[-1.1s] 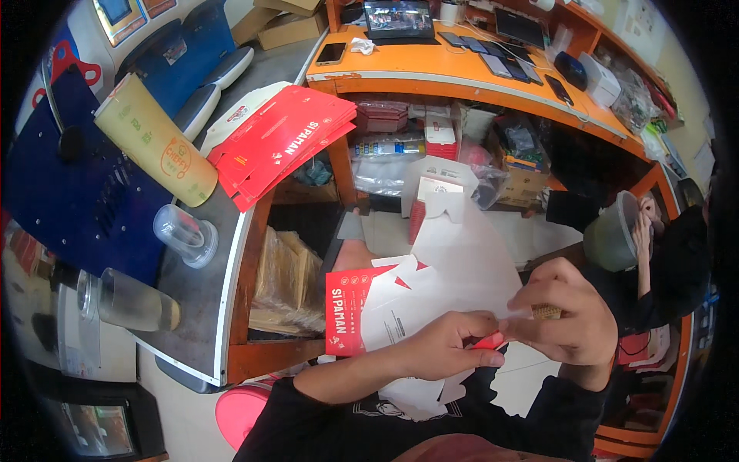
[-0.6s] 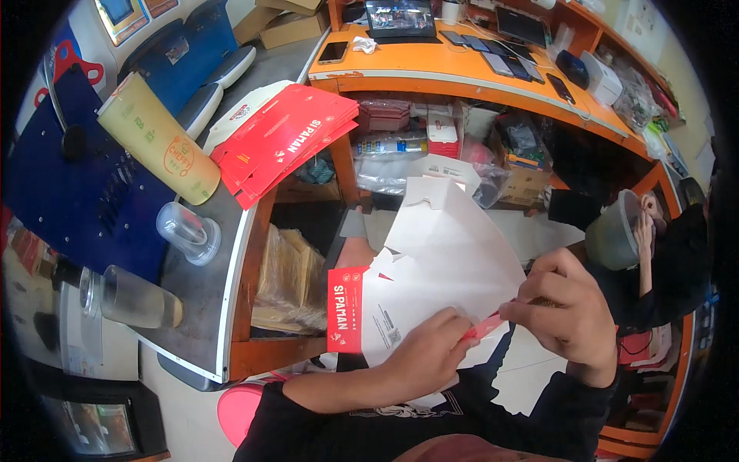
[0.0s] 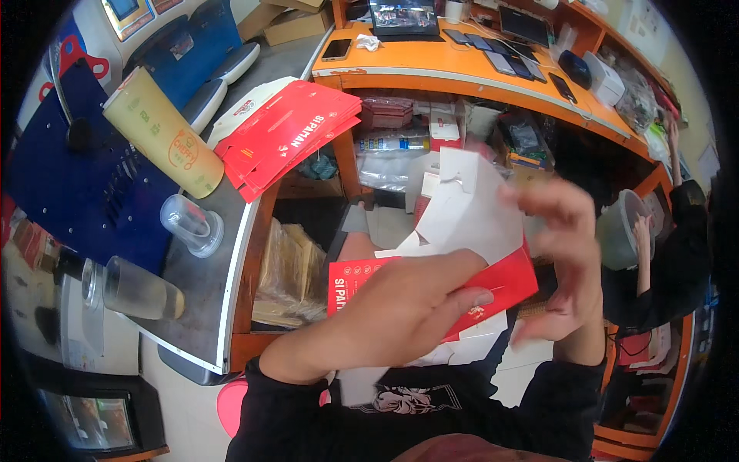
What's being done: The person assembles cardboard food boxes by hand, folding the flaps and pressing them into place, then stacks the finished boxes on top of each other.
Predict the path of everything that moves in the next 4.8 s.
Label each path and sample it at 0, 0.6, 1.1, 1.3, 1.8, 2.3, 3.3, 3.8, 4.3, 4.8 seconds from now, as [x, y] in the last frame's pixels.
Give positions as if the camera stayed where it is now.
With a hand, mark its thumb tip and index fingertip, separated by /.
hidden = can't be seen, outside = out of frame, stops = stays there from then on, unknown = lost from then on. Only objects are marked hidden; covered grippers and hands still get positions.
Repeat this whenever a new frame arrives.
red and white cardboard food box: [476, 248] [428, 295] [419, 196] [411, 196] [388, 217] [434, 319] [432, 248] [435, 251] [428, 250] [444, 249]
left hand: [477, 308]/[479, 279] [418, 292]/[434, 235] [410, 191]/[417, 167] [386, 191]/[400, 152] [415, 280]/[414, 228] [419, 333]/[439, 292] [435, 333]/[437, 307] [421, 322]/[426, 313] [413, 321]/[420, 310] [417, 302]/[419, 301]
right hand: [489, 332]/[500, 249] [437, 279]/[431, 209] [414, 323]/[423, 306] [428, 307]/[433, 291] [427, 282]/[444, 276] [444, 342]/[446, 246] [455, 226]/[422, 230] [460, 284]/[481, 248] [466, 277]/[460, 260] [471, 287]/[485, 259]

